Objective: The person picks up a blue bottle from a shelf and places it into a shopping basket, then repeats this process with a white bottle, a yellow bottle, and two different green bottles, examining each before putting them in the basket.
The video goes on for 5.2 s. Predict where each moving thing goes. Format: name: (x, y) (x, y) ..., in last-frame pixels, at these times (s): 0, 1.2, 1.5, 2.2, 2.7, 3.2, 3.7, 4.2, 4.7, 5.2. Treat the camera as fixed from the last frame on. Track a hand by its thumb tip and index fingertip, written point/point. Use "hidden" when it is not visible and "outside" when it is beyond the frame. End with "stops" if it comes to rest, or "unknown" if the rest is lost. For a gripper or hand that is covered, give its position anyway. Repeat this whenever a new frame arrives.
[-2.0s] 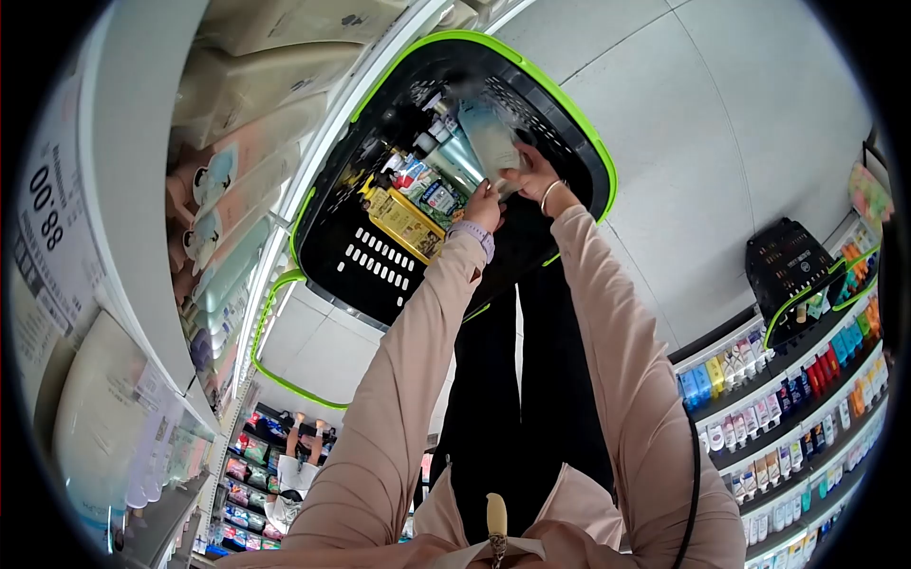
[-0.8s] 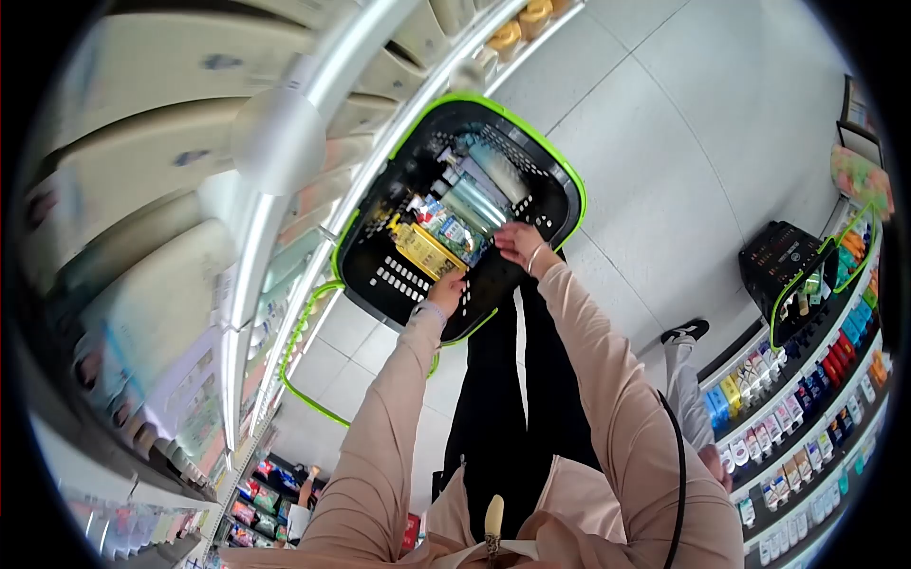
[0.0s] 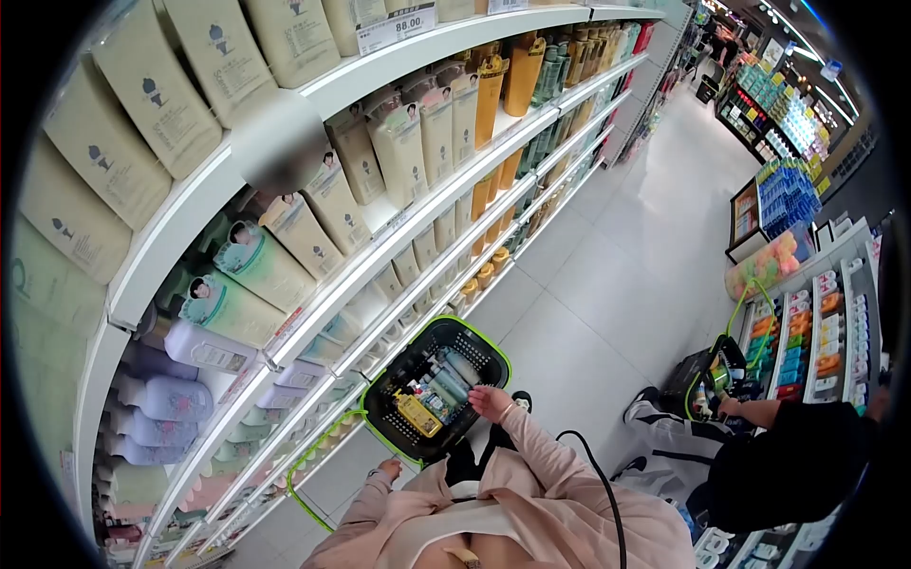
clear green pump bottle: hidden hidden (602, 94) (602, 94) (602, 83) (625, 70) (650, 57) (640, 79) (645, 78) (644, 58)
left hand: (401, 464)/(403, 463) (514, 370)/(513, 369) (510, 345)/(509, 346) (519, 298)/(520, 297) (547, 252)/(547, 251) (565, 181)/(554, 176) (621, 146)/(602, 139) (585, 156)/(591, 159) (588, 154)/(593, 158) (615, 136)/(588, 119)
right hand: (481, 388)/(475, 388) (579, 294)/(568, 297) (590, 240)/(580, 243) (546, 127)/(544, 119) (549, 130)/(547, 120) (576, 133)/(572, 119) (596, 86)/(589, 81) (594, 118)/(581, 117) (596, 117)/(581, 117) (606, 124)/(591, 119)

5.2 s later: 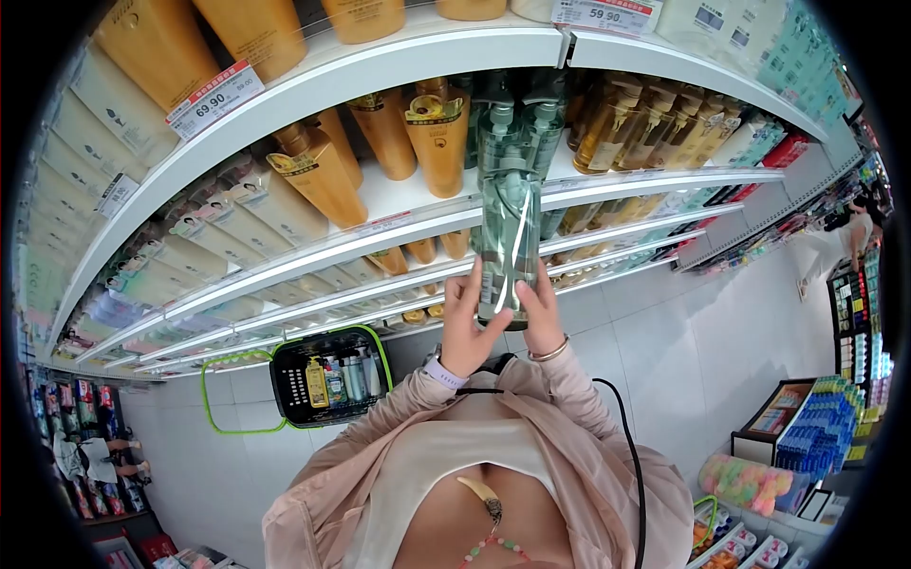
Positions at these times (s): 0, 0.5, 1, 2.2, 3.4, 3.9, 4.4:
clear green pump bottle: (510, 242) (527, 253) (542, 258) (554, 272) (538, 268) (509, 268) (382, 304)
left hand: (508, 315)/(478, 264) (530, 333)/(490, 269) (529, 336)/(509, 285) (530, 344)/(498, 275) (531, 352)/(495, 279) (523, 349)/(484, 279) (475, 360)/(439, 288)
right hand: (517, 284)/(526, 253) (566, 282)/(503, 274) (568, 286)/(512, 273) (581, 296)/(506, 293) (570, 285)/(506, 289) unknown

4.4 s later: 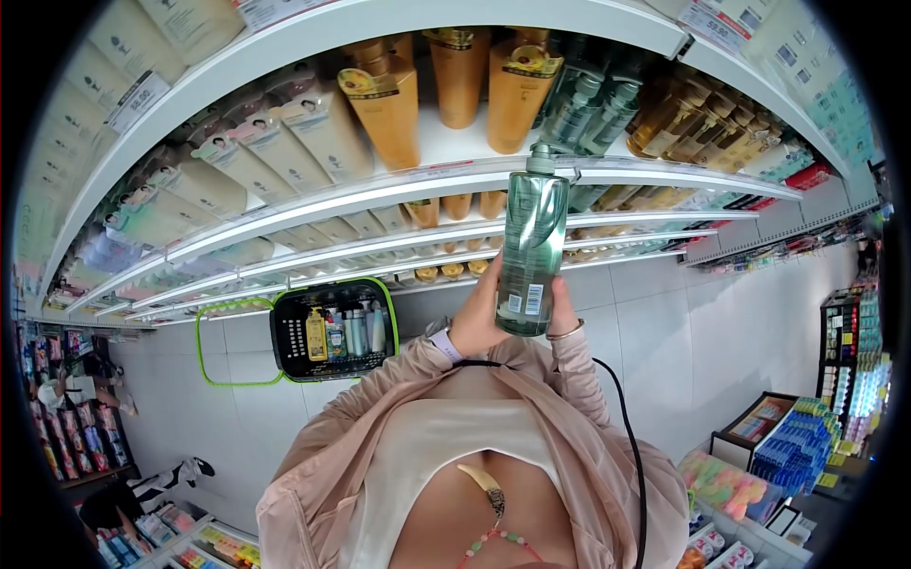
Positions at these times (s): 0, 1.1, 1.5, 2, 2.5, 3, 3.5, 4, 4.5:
clear green pump bottle: (532, 249) (498, 388) (446, 408) (353, 399) (326, 360) (362, 335) (375, 332) stops
left hand: (534, 323)/(507, 244) (463, 422)/(462, 393) (416, 428)/(419, 421) (330, 414)/(344, 407) (322, 382)/(334, 382) (364, 353)/(370, 359) (380, 348)/(386, 361) (379, 353)/(384, 352) (195, 377)/(229, 380)
right hand: (564, 272)/(522, 260) (551, 367)/(546, 340) (494, 370)/(482, 355) (386, 357)/(386, 354) (329, 333)/(339, 330) (362, 309)/(371, 308) (372, 309)/(386, 311) (374, 350)/(383, 354) (348, 359)/(354, 367)

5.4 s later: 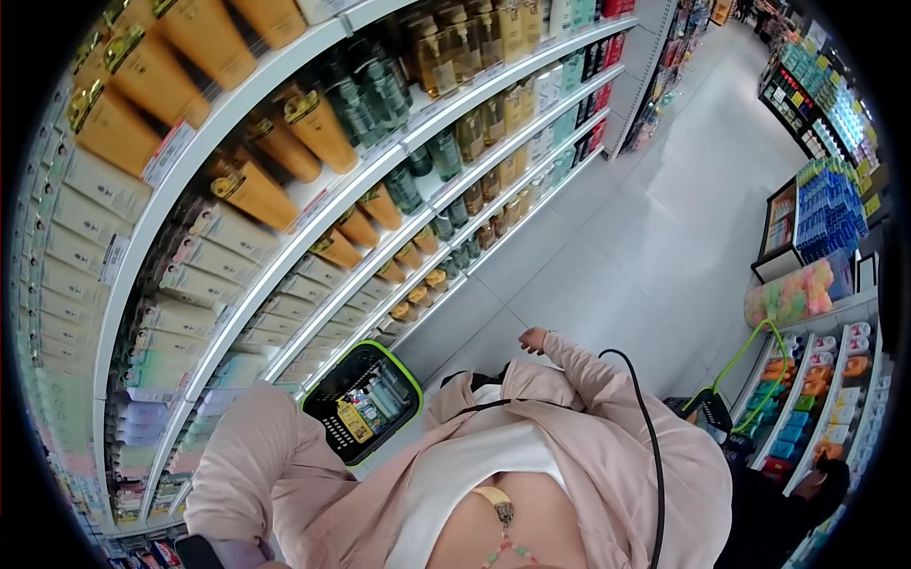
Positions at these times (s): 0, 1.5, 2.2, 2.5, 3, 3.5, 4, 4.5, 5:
mint green pump bottle: hidden (572, 72) (575, 67) (577, 65) (595, 51) (623, 62) (620, 63) (617, 60) (617, 56)
left hand: outside (568, 143)/(570, 147) (590, 122)/(591, 124) (594, 118)/(594, 122) (591, 112)/(588, 114) (611, 66)/(621, 72) (610, 71)/(622, 70) (608, 64)/(620, 62) (638, 77)/(610, 53)
right hand: (519, 338)/(520, 342) (572, 133)/(567, 137) (575, 63)/(575, 56) (575, 62)/(573, 54) (596, 57)/(591, 45) (608, 31)/(600, 39) (615, 40)/(605, 42) (617, 40)/(604, 43) (623, 54)/(608, 60)

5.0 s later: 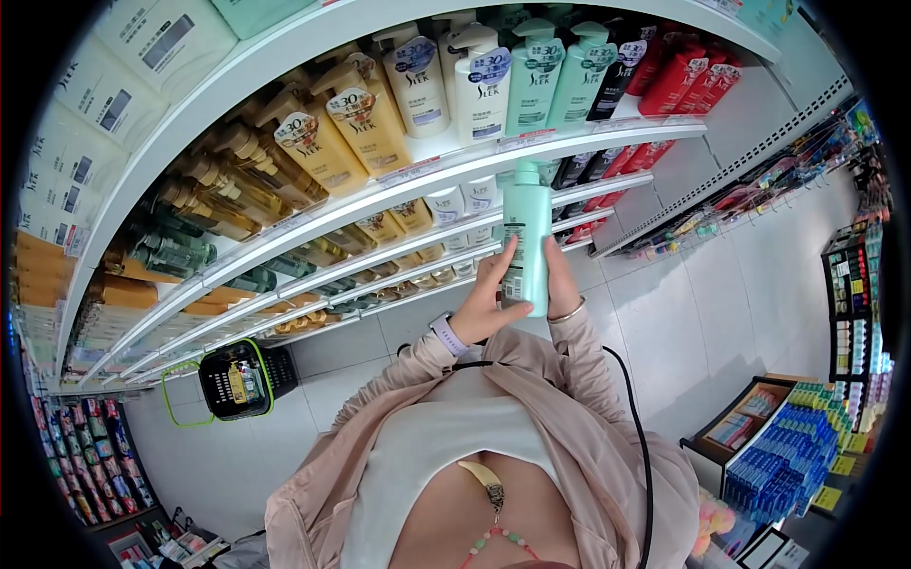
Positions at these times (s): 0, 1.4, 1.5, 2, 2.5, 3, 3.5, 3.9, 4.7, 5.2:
mint green pump bottle: (527, 245) (542, 264) (540, 267) (523, 307) (336, 384) (232, 402) (188, 384) (194, 390) (255, 379) (258, 379)
left hand: (530, 310)/(509, 237) (527, 331)/(512, 260) (522, 333)/(509, 266) (484, 363)/(476, 321) (344, 430)/(323, 405) (254, 438)/(242, 423) (195, 410)/(199, 406) (199, 417)/(207, 409) (261, 396)/(267, 395) (260, 391)/(267, 395)
right hand: (548, 242)/(522, 232) (582, 253)/(529, 232) (579, 257)/(528, 235) (563, 313)/(528, 271) (359, 382)/(332, 351) (227, 397)/(226, 386) (181, 367)/(183, 363) (184, 364)/(186, 362) (243, 363)/(249, 359) (252, 371)/(259, 366)

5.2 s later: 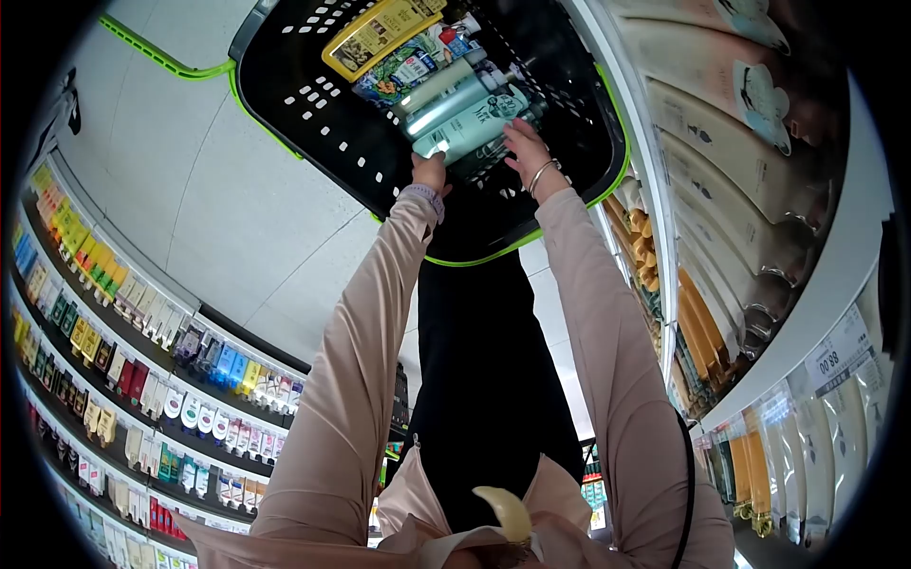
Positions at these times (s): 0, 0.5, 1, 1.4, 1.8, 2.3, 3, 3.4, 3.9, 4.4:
black shopping basket with green rim and handle: (431, 108) (431, 108) (439, 79) (421, 83) (394, 179) (430, 134) (422, 206) (471, 350) (482, 527) (428, 550)
left hand: (441, 150)/(429, 151) (405, 205)/(409, 192) (165, 71)/(171, 53) unknown
right hand: (505, 125)/(512, 118) (513, 268)/(510, 248) (469, 363)/(469, 352) (237, 376)/(245, 350) (321, 392)/(331, 381) (315, 384)/(306, 378) unknown

